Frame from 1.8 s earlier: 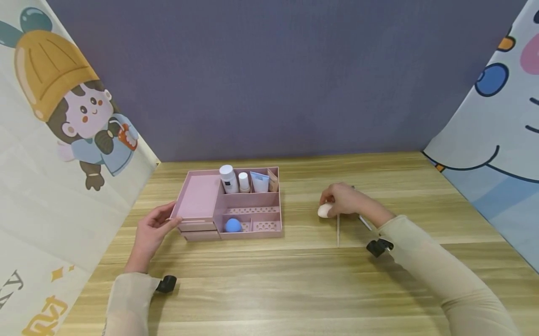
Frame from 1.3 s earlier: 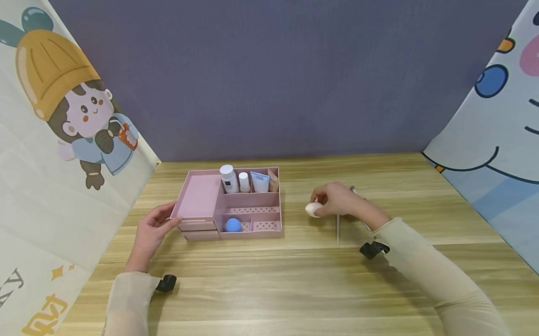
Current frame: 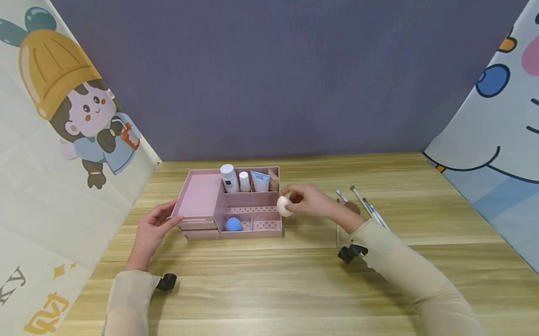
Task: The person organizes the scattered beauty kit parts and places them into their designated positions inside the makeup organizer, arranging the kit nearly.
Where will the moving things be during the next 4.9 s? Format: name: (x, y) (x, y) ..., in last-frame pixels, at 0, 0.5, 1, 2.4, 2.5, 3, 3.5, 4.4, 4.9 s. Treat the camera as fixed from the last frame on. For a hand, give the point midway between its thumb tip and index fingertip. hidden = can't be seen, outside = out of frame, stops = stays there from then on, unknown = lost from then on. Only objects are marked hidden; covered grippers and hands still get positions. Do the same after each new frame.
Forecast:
cream makeup sponge: (284, 206) (270, 209) (261, 216) (259, 223) stops
right hand: (285, 204) (274, 208) (264, 216) (261, 223) (261, 222) (267, 212) (288, 206) (332, 198) (350, 200)

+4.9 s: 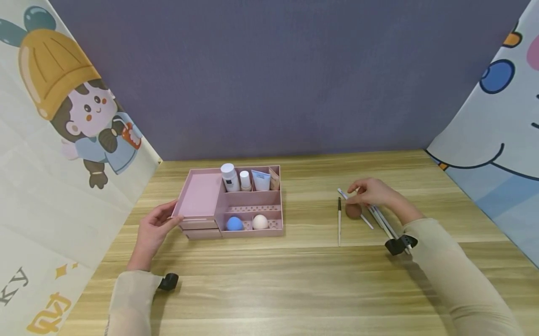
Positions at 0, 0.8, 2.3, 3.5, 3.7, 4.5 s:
brown makeup sponge: (353, 210) (355, 210) (298, 204) (274, 214) (274, 216) (274, 220)
right hand: (352, 198) (353, 204) (303, 201) (279, 213) (278, 215) (279, 219)

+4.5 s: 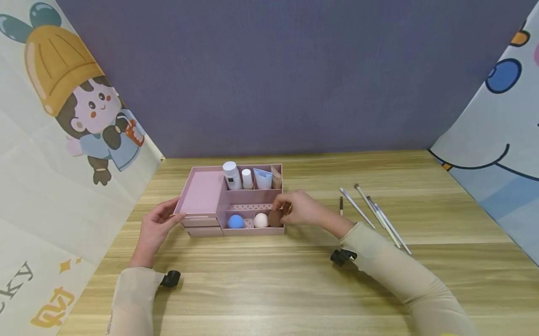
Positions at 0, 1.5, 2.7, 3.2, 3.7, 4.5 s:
thin cream brush with dark tip: (341, 208) (341, 208) (341, 208) (338, 220) stops
right hand: (281, 218) (302, 207) (335, 214) (346, 219) (344, 222) (342, 216)

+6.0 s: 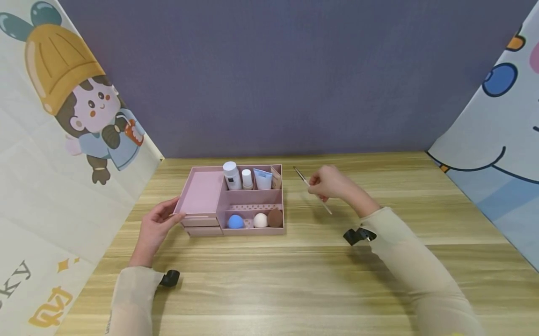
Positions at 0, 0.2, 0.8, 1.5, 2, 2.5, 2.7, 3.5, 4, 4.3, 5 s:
thin cream brush with dark tip: (313, 190) (309, 188) (292, 183) (274, 183) (259, 183) (244, 183) (240, 182) (215, 178) (204, 177) (199, 181) (197, 187)
right hand: (313, 191) (308, 188) (292, 184) (272, 183) (258, 182) (243, 180) (238, 179) (215, 175) (202, 174) (197, 178) (195, 189)

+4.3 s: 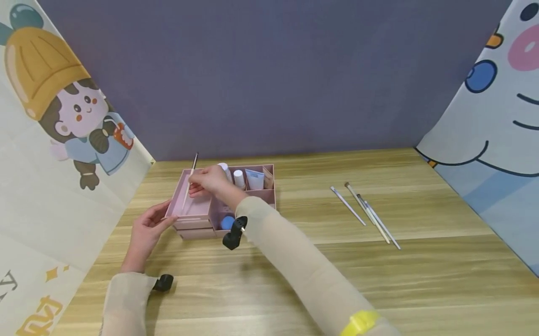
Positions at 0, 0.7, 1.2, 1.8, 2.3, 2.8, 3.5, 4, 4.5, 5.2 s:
thin cream brush with dark tip: (190, 182) (187, 188) (188, 194) (207, 196) stops
right hand: (189, 180) (187, 191) (187, 193) (185, 188) (195, 187) (203, 188) (228, 193) (247, 200) (266, 200) (301, 193)

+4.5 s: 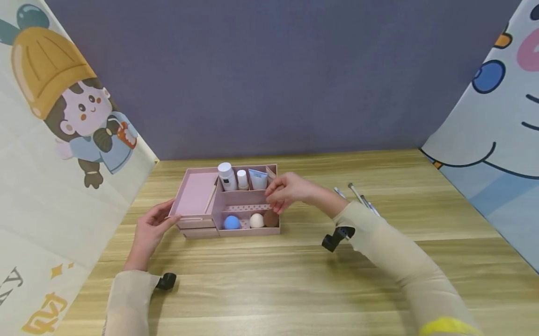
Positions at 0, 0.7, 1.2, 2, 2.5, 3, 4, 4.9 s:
white brush with pale tip: (340, 193) (340, 193) (340, 193) (340, 193) (349, 204) (347, 203) (336, 189) (315, 178)
right hand: (269, 200) (304, 194) (327, 194) (349, 200) (351, 205) (351, 204) (339, 186) (317, 172)

